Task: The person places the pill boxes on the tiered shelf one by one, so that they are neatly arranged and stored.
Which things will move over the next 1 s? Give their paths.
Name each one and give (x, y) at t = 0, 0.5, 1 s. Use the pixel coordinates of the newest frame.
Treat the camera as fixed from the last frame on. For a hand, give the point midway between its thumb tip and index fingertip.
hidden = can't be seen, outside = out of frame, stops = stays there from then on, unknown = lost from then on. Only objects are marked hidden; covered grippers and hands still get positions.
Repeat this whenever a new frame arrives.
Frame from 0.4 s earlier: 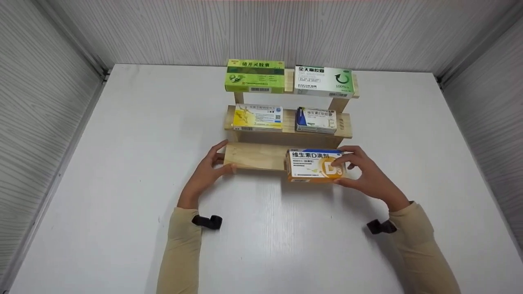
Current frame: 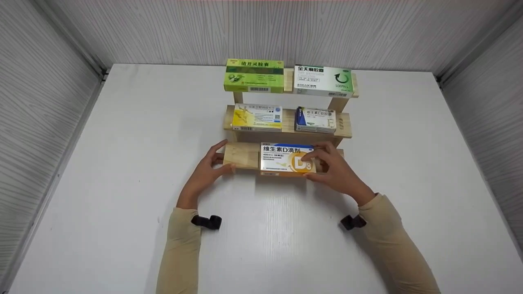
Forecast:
white, blue and orange vitamin D box: (288, 159) (270, 156) (270, 156)
right hand: (300, 164) (282, 160) (281, 160)

